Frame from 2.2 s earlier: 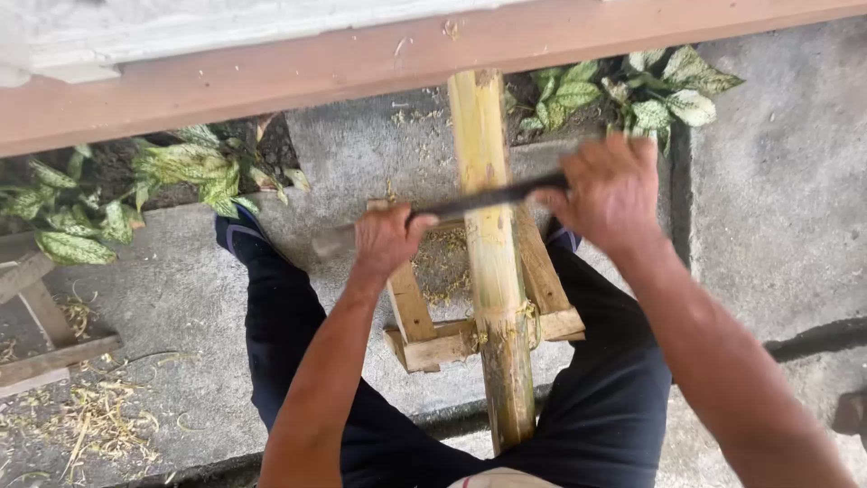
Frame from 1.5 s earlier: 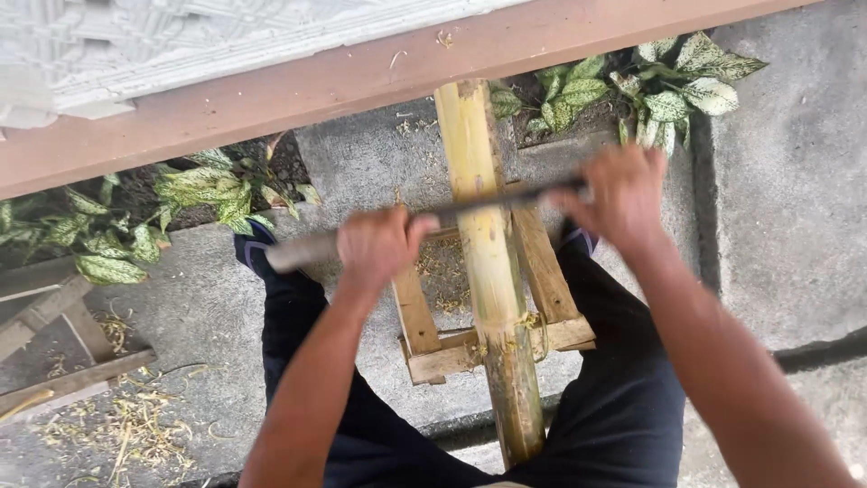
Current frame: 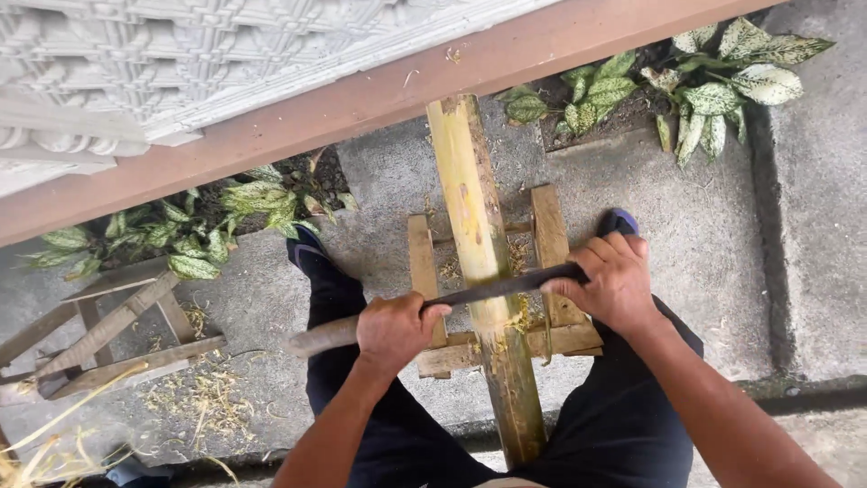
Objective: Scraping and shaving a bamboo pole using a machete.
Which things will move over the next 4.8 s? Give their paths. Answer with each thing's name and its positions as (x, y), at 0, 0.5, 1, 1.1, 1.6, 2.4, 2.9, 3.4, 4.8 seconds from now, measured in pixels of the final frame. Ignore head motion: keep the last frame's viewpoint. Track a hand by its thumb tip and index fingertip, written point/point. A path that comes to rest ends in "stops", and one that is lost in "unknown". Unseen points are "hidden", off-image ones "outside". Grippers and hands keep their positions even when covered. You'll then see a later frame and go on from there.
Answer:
machete with wooden handle: (474, 294) (443, 188) (473, 315) (474, 304) (467, 324) (451, 275) (456, 292) (467, 336) (481, 112)
left hand: (445, 303)/(413, 317) (421, 208)/(391, 218) (452, 333)/(420, 335) (447, 321)/(422, 326) (443, 330)/(417, 330) (431, 290)/(402, 292) (425, 303)/(411, 311) (426, 359)/(403, 346) (402, 146)/(395, 142)
right hand: (541, 283)/(570, 261) (514, 176)/(553, 142) (544, 317)/(574, 285) (540, 297)/(571, 265) (535, 327)/(570, 298) (517, 270)/(560, 244) (504, 297)/(542, 271) (566, 320)/(579, 301) (600, 63)/(587, 77)

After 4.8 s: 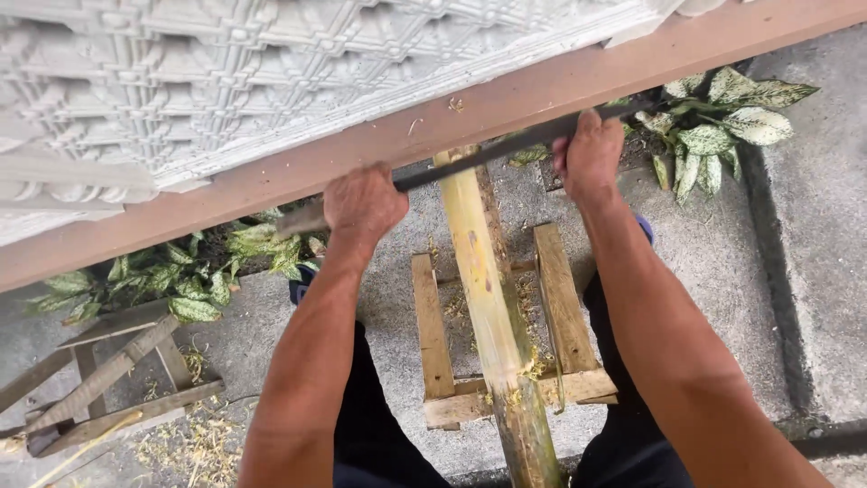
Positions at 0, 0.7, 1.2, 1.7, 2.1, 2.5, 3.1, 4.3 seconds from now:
machete with wooden handle: (467, 161) (464, 172) (457, 141) (462, 161) (457, 167) (466, 143) (463, 141) (459, 134)
right hand: (585, 113)/(572, 128) (591, 111)/(579, 117) (584, 81)/(567, 90) (586, 98)/(571, 102) (580, 101)/(566, 113) (579, 88)/(574, 88) (576, 79)/(562, 87) (560, 63)/(557, 76)

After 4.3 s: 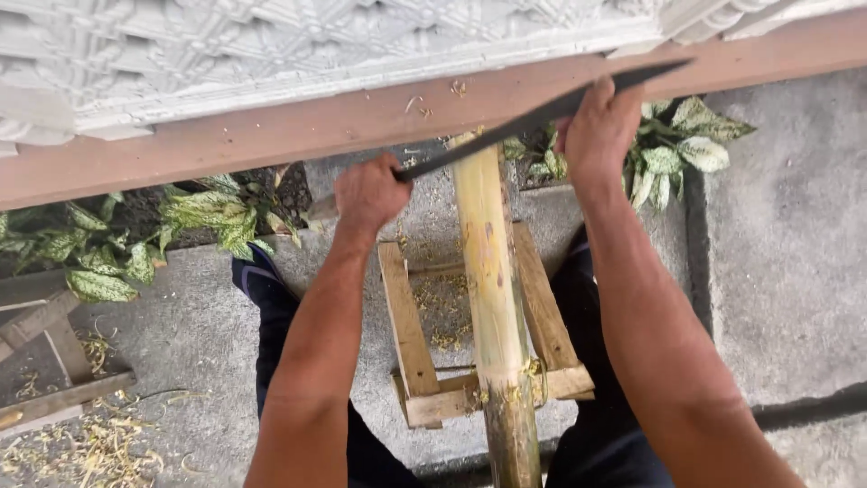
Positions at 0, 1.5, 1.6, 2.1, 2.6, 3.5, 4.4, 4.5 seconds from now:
machete with wooden handle: (488, 138) (481, 194) (476, 182) (477, 190) (470, 149) (478, 184) stops
left hand: (408, 183)/(397, 188) (407, 207)/(391, 209) (412, 206)/(395, 212) (415, 197)/(400, 196) (405, 205)/(388, 197) (404, 205)/(387, 205) (407, 188)/(395, 192) (413, 189)/(400, 194)
right hand: (605, 83)/(597, 94) (593, 150)/(576, 157) (583, 151)/(570, 159) (580, 148)/(568, 158) (585, 164)/(580, 175) (590, 148)/(580, 154) (590, 132)/(580, 146) (585, 148)/(572, 161)

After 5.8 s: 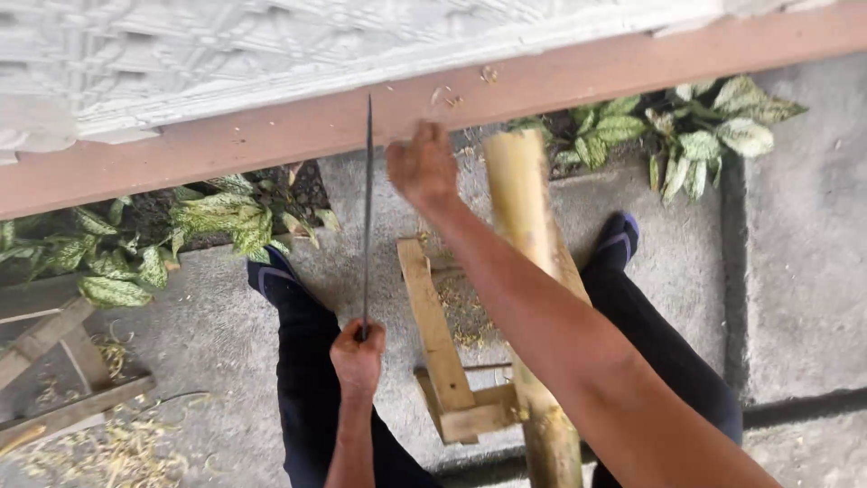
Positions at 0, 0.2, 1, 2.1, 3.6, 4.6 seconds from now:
machete with wooden handle: (367, 244) (377, 203) (378, 185) (474, 194) (505, 225) (511, 236)
bamboo pole: (534, 278) (534, 278) (534, 278) (539, 311) (526, 369) (526, 369)
left hand: (377, 319)/(379, 324) (376, 307)/(377, 307) (377, 303)/(378, 305) (444, 328)/(442, 327) (424, 253)/(408, 261) (442, 230)/(414, 239)
right hand: (403, 146)/(425, 120) (440, 80)/(490, 73) (373, 231)/(385, 236) (503, 232)/(564, 173) (667, 190)/(638, 195) (679, 155)/(652, 176)

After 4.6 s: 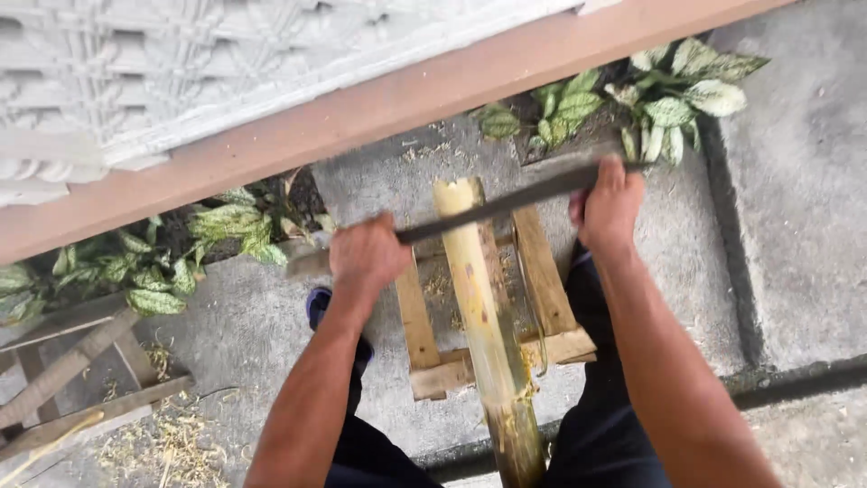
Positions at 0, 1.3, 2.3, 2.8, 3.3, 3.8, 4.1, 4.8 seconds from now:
machete with wooden handle: (467, 217) (474, 180) (494, 195) (490, 151) (487, 165) (486, 198) (480, 213) (473, 192)
left hand: (407, 217)/(385, 227) (411, 212)/(396, 213) (417, 210)/(405, 215) (420, 214)/(413, 210) (417, 218)/(408, 213) (407, 224)/(389, 222) (406, 232)/(389, 231) (400, 233)/(395, 227)
right hand: (612, 129)/(590, 151) (622, 124)/(600, 134) (633, 102)/(614, 112) (606, 72)/(596, 105) (592, 97)/(580, 112) (619, 141)/(604, 147) (621, 140)/(601, 147) (601, 110)/(584, 126)

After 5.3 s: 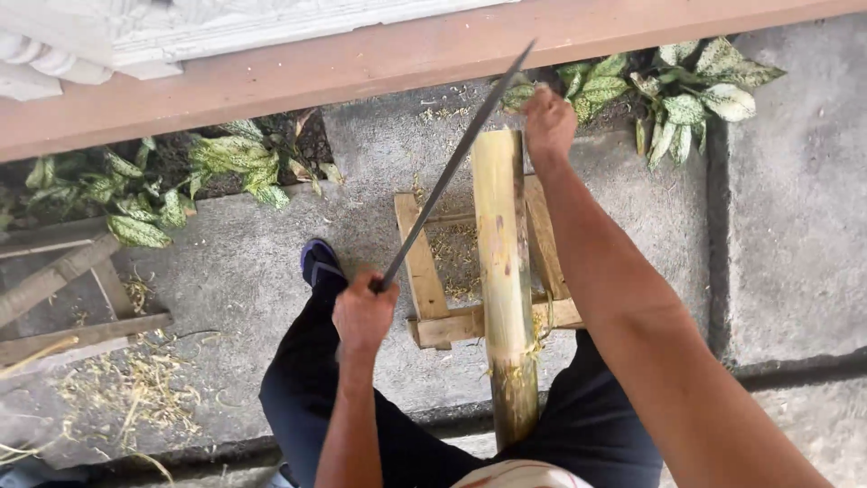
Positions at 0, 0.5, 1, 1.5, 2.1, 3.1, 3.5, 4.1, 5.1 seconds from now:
machete with wooden handle: (436, 192) (429, 189) (477, 194) (427, 217) (400, 209) (400, 223) (430, 217) (450, 210) (431, 126)
bamboo pole: (508, 296) (508, 296) (508, 296) (508, 296) (507, 266) (492, 287) (492, 288) (480, 272) (480, 272)
left hand: (392, 281)/(383, 276) (414, 296)/(411, 297) (447, 315)/(442, 311) (430, 315)/(429, 314) (424, 300)/(424, 301) (430, 322)/(432, 322) (431, 324)/(433, 322) (414, 253)/(399, 263) (409, 145)/(369, 160)
right hand: (542, 92)/(522, 107) (523, 280)/(536, 250) (520, 339)/(512, 331) (601, 259)/(620, 237) (488, 265)/(538, 203) (461, 281)/(527, 229) (461, 277)/(525, 226) (547, 165)/(553, 131) (511, 124)/(533, 94)

